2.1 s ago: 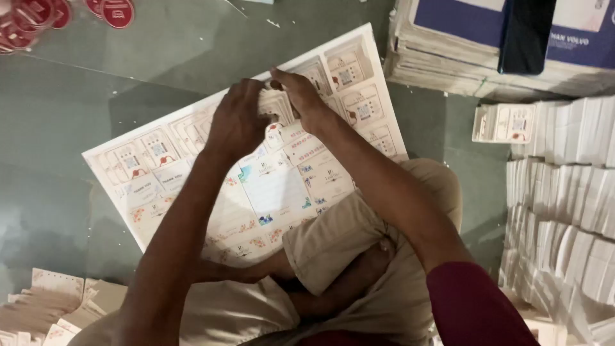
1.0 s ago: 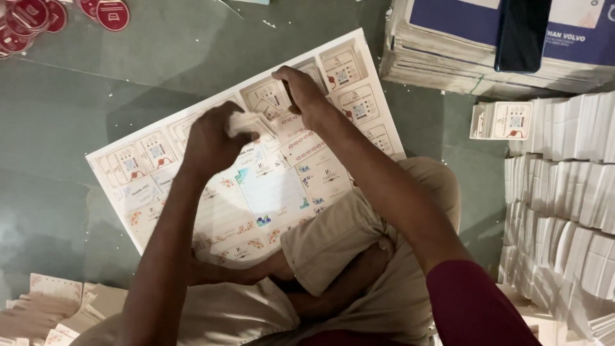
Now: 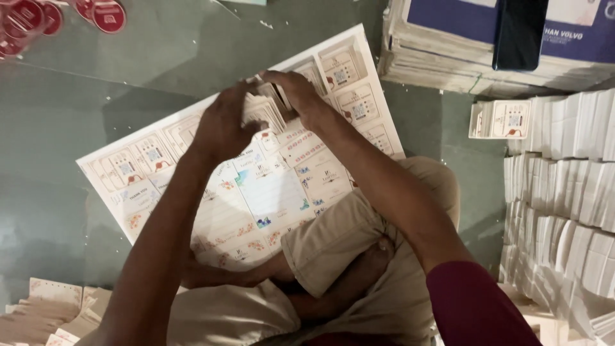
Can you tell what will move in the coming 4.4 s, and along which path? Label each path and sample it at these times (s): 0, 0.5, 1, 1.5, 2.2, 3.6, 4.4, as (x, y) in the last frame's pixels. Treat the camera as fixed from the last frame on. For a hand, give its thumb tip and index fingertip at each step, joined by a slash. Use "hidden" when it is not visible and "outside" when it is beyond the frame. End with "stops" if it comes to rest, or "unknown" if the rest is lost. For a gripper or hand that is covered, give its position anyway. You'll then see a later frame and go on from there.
stack of QR code cards: (261, 112) (265, 107) (264, 109) (212, 111) (231, 148) (259, 148) (253, 145)
left hand: (265, 121)/(248, 76) (266, 122)/(259, 84) (263, 126)/(259, 87) (218, 115)/(190, 96) (236, 151)/(225, 141) (275, 155)/(251, 144) (260, 166)/(252, 146)
right hand: (264, 72)/(262, 83) (264, 67)/(259, 83) (264, 81)/(264, 93) (263, 77)/(283, 88) (257, 85)/(260, 86) (264, 138)/(275, 104) (267, 139)/(272, 128)

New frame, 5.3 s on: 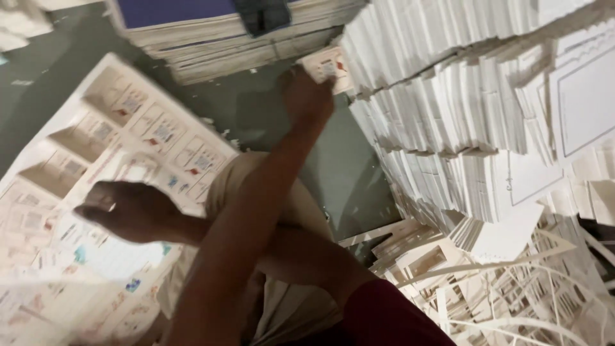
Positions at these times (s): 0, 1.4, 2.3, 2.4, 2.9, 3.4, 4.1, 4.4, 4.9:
stack of QR code cards: (325, 71) (321, 103) (321, 103) (321, 103) hidden hidden hidden hidden hidden
small stack of QR code cards: hidden (26, 236) (105, 152) (256, 120) (327, 117) stops
stack of QR code cards: hidden hidden hidden hidden hidden hidden (85, 212) (62, 215) (54, 243)
left hand: (334, 82)/(301, 75) (72, 237)/(2, 238) (116, 136)/(87, 130) (252, 114)/(243, 99) (301, 135)/(294, 103) (54, 209)/(36, 195) (58, 187)/(66, 195) (66, 209)/(52, 200) (66, 246)/(40, 235)
right hand: (76, 221)/(88, 217) (80, 206)/(85, 194) (77, 144)/(60, 169) (50, 163)/(41, 194) (81, 132)/(77, 134) (68, 199)/(78, 183) (66, 177)/(89, 197) (75, 176)/(77, 189) (63, 174)/(89, 185)

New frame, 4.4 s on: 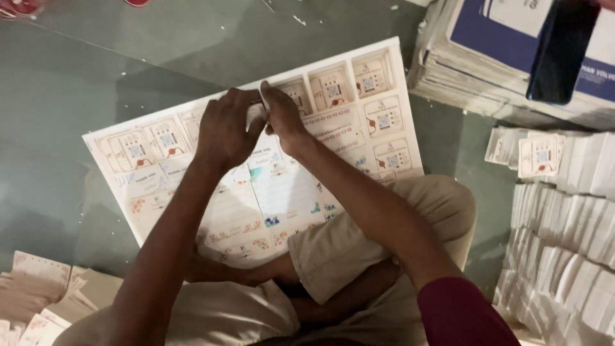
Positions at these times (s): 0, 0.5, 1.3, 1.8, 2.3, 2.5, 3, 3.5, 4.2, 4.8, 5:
stack of QR code cards: (255, 113) (232, 132) (255, 120) (213, 126) (246, 126) (246, 124) (257, 114) (198, 88) (231, 139) (241, 143) (244, 134)
left hand: (261, 110)/(256, 97) (238, 140)/(228, 119) (257, 129)/(250, 104) (215, 127)/(202, 109) (248, 135)/(239, 121) (247, 135)/(237, 113) (259, 127)/(248, 99) (208, 92)/(203, 82) (240, 150)/(222, 116) (250, 149)/(232, 116) (252, 145)/(230, 109)
right hand: (266, 84)/(253, 96) (265, 79)/(265, 98) (255, 88)/(250, 102) (261, 89)/(261, 94) (261, 83)/(258, 94) (264, 85)/(261, 96) (261, 80)/(256, 94) (262, 80)/(263, 85) (250, 106)/(259, 84) (270, 75)/(277, 76) (272, 58)/(283, 62)

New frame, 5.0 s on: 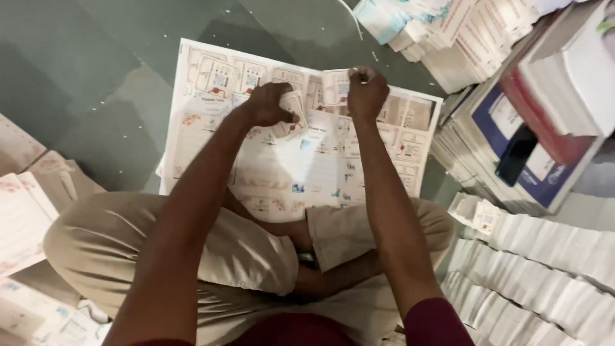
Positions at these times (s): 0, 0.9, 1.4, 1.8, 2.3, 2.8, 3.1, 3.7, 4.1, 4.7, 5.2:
stack of QR code cards: (290, 113) (218, 86) (293, 120) (327, 146) (327, 149) (468, 159) (502, 203) (516, 208) (526, 211) stops
left hand: (296, 124)/(288, 91) (224, 101)/(208, 74) (291, 132)/(294, 104) (311, 158)/(316, 130) (304, 152)/(307, 139) (416, 156)/(426, 121) (476, 204)/(464, 190) (484, 245)/(499, 216) (321, 107)/(323, 86) (314, 100)/(315, 92) (321, 105)/(309, 97)
right hand: (351, 71)/(354, 77) (261, 108)/(271, 64) (309, 118)/(301, 105) (312, 164)/(333, 126) (312, 157)/(322, 138) (360, 138)/(350, 124) (338, 117)/(324, 115) (347, 136)/(337, 132) (352, 141)/(347, 135) (336, 105)/(329, 114) (334, 102)/(327, 110)

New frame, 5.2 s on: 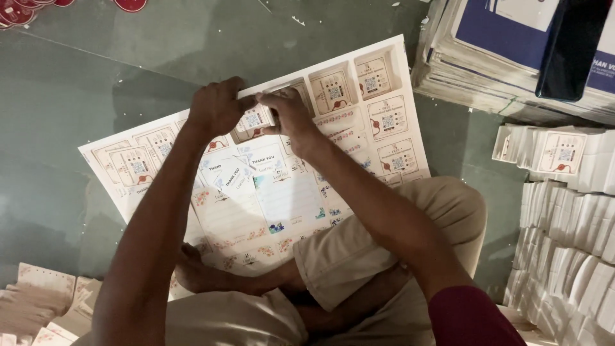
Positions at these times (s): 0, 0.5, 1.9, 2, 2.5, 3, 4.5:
stack of QR code cards: (254, 119) (264, 120) (236, 135) (242, 130) (258, 128) (258, 127) (260, 123)
left hand: (255, 98)/(242, 95) (254, 116)/(239, 92) (234, 129)/(226, 110) (234, 126)/(228, 106) (246, 131)/(240, 102) (243, 129)/(240, 101) (247, 132)/(258, 98)
right hand: (255, 96)/(264, 100) (258, 84)/(257, 101) (265, 86)/(266, 100) (264, 85)/(265, 100) (259, 85)/(250, 96) (257, 86)/(255, 101) (271, 67)/(262, 94)

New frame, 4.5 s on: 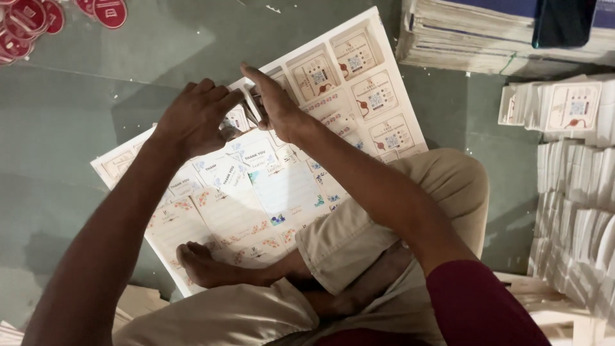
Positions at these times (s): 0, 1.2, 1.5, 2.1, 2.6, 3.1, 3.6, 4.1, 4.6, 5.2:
stack of QR code cards: (234, 119) (224, 218) (248, 241) (290, 221) (353, 139) (560, 100) (548, 131) stops
thin bunch of QR code cards: hidden hidden (184, 160) (184, 160) (184, 160) (184, 160) (184, 160) (162, 133) (158, 151) (109, 177)
left hand: (230, 132)/(237, 97) (224, 221)/(215, 197) (256, 255)/(221, 205) (295, 259)/(268, 197) (363, 172)/(362, 105) (527, 127)/(546, 66) (212, 170)/(186, 152) (178, 191)/(141, 169) (177, 187)/(154, 172) (171, 191)/(153, 175)
right hand: (245, 64)/(242, 93) (201, 185)/(207, 162) (248, 235)/(236, 230) (284, 185)/(264, 194) (322, 147)/(282, 138) (285, 152)/(270, 156) (312, 150)/(299, 149) (190, 117)/(205, 106) (194, 112)/(199, 105) (182, 107)/(188, 107)

